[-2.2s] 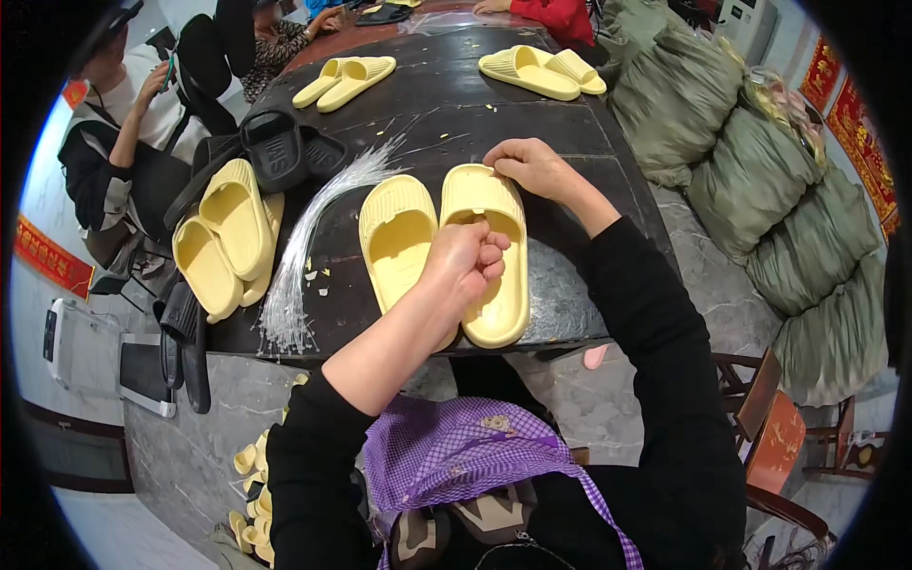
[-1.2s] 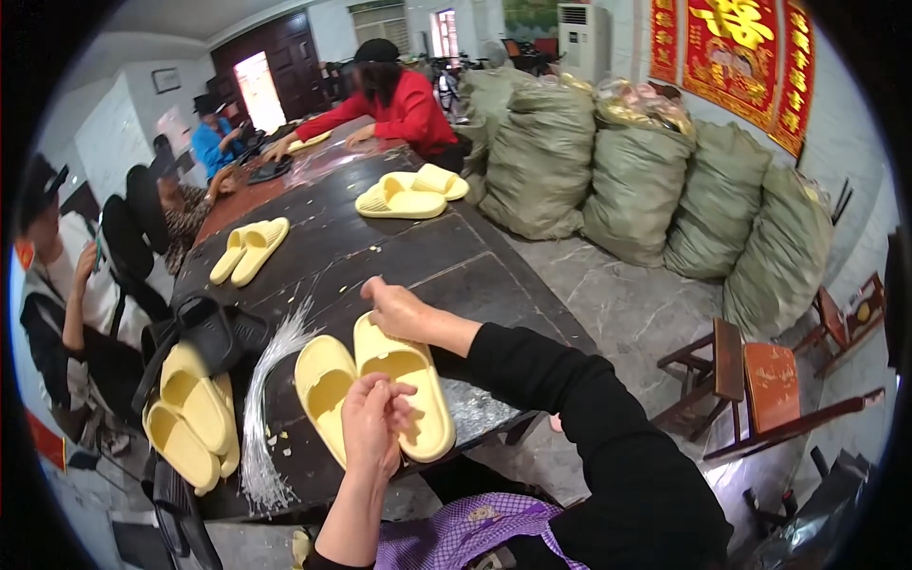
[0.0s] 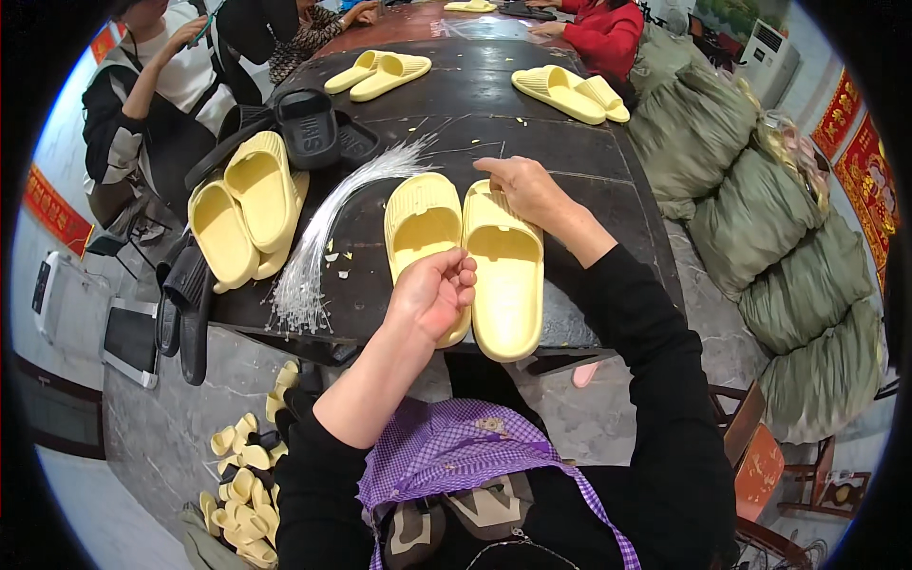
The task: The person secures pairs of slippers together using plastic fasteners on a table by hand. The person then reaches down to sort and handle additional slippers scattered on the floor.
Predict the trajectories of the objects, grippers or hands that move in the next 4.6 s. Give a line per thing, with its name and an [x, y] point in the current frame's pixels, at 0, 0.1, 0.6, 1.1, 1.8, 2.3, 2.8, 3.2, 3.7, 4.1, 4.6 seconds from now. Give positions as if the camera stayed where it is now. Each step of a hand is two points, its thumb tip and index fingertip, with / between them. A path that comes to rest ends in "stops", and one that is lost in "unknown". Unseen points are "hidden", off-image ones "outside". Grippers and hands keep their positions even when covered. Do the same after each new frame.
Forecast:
yellow slipper: [426, 254] [426, 254] [426, 254] [422, 258] [425, 250] [428, 251] [419, 289] stops
thin clear plastic fastener: [500, 157] [496, 162] [493, 168] hidden hidden hidden [450, 187] [449, 193] [450, 180] stops
left hand: [458, 252]/[462, 256] [458, 260]/[464, 264] [460, 274]/[464, 278] [444, 229]/[445, 238] [446, 226]/[449, 230] [430, 222]/[432, 227] [449, 188]/[454, 186] [447, 192]/[446, 192] [442, 178]/[444, 178] stops
right hand: [496, 177]/[483, 163] [494, 180]/[483, 160] [492, 179]/[491, 149] [479, 185]/[478, 185] [455, 186]/[450, 189] [467, 177]/[463, 175] [462, 194]/[460, 191] [462, 192]/[458, 190] [462, 184]/[459, 185] stops

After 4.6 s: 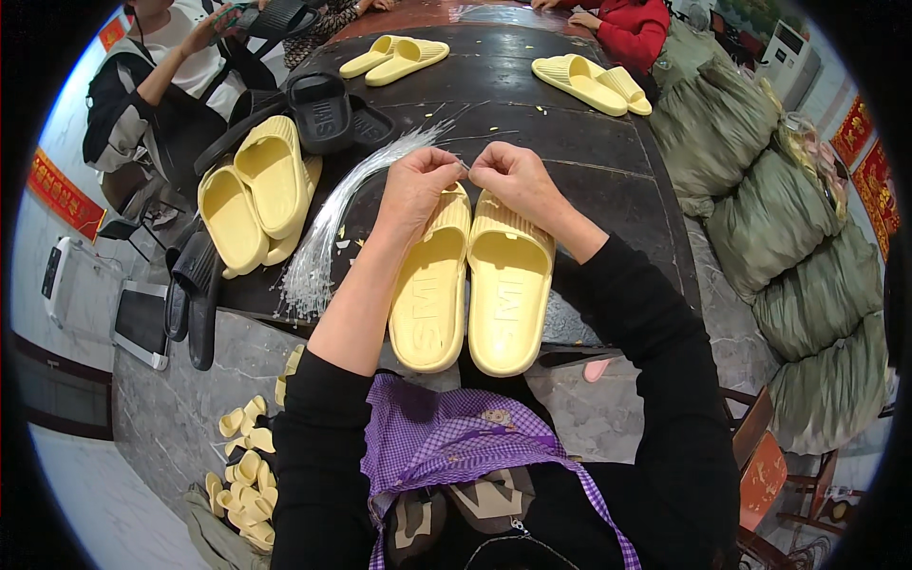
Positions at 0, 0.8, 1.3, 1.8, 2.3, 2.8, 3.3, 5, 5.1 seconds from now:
yellow slipper: [509, 282] [509, 282] [509, 282] [509, 282] [509, 282] [509, 282] [506, 280] [416, 123] [400, 129]
yellow slipper: [430, 281] [430, 281] [430, 281] [430, 281] [430, 281] [430, 281] [430, 281] [395, 116] [382, 122]
left hand: [462, 169]/[461, 165] [461, 168]/[460, 169] [462, 165]/[467, 166] [463, 166]/[466, 165] [464, 174]/[466, 174] [457, 170]/[456, 168] [388, 295]/[376, 270] [402, 270]/[404, 263] [403, 270]/[404, 263]
right hand: [476, 173]/[480, 175] [479, 174]/[482, 176] [480, 173]/[481, 174] [478, 174]/[480, 175] [477, 175]/[477, 176] [482, 164]/[482, 162] [557, 270]/[551, 255] [432, 111]/[424, 100] [433, 135]/[422, 125]

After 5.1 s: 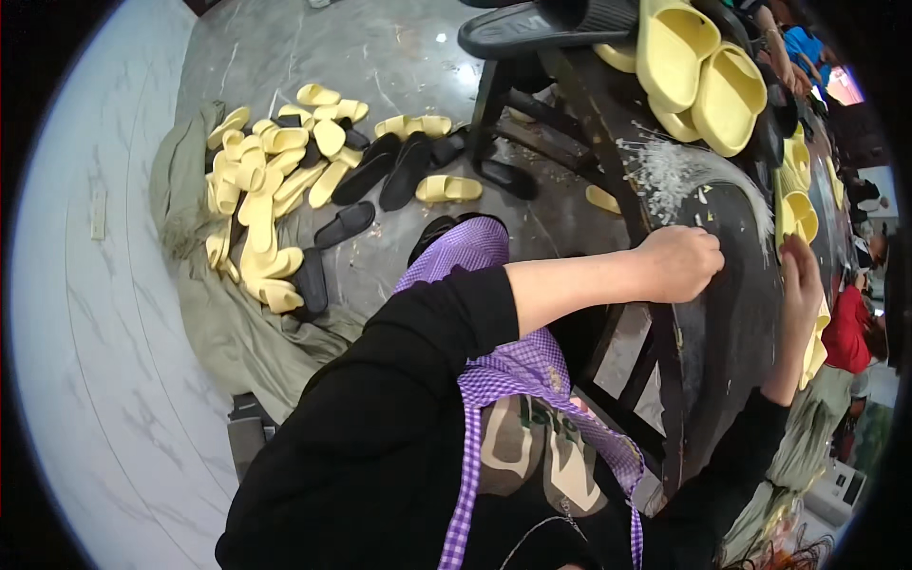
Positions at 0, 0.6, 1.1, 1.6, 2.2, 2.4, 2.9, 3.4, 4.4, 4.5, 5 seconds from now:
yellow slipper: [798, 232] [777, 209] hidden hidden hidden hidden hidden hidden hidden hidden hidden
yellow slipper: [798, 211] [774, 181] hidden hidden hidden hidden hidden hidden hidden hidden hidden
black slipper: [506, 177] [506, 177] [506, 177] [506, 177] [497, 176] [497, 176] [440, 182] [394, 159] stops
nested pair of black slippers: [406, 171] [406, 171] [406, 171] [406, 171] [406, 171] [406, 171] [406, 171] [406, 171] [406, 171] [406, 171] [407, 193]
left hand: [703, 271]/[707, 269] [514, 284]/[516, 276] [474, 200]/[470, 200] [465, 176]/[461, 182] [459, 175]/[453, 176] [462, 180]/[456, 180] [464, 172]/[461, 172] [453, 160]/[450, 160] [456, 157]/[451, 159] [453, 153]/[448, 151] [445, 148]/[441, 144]
right hand: [792, 255]/[792, 237] [560, 290]/[552, 277] [502, 221]/[500, 219] [479, 206]/[479, 208] [514, 193]/[518, 194] [518, 197]/[521, 198] [462, 213]/[457, 211] [428, 195]/[422, 196] [431, 196]/[423, 187] [416, 171]/[404, 156] [439, 187]/[424, 168]

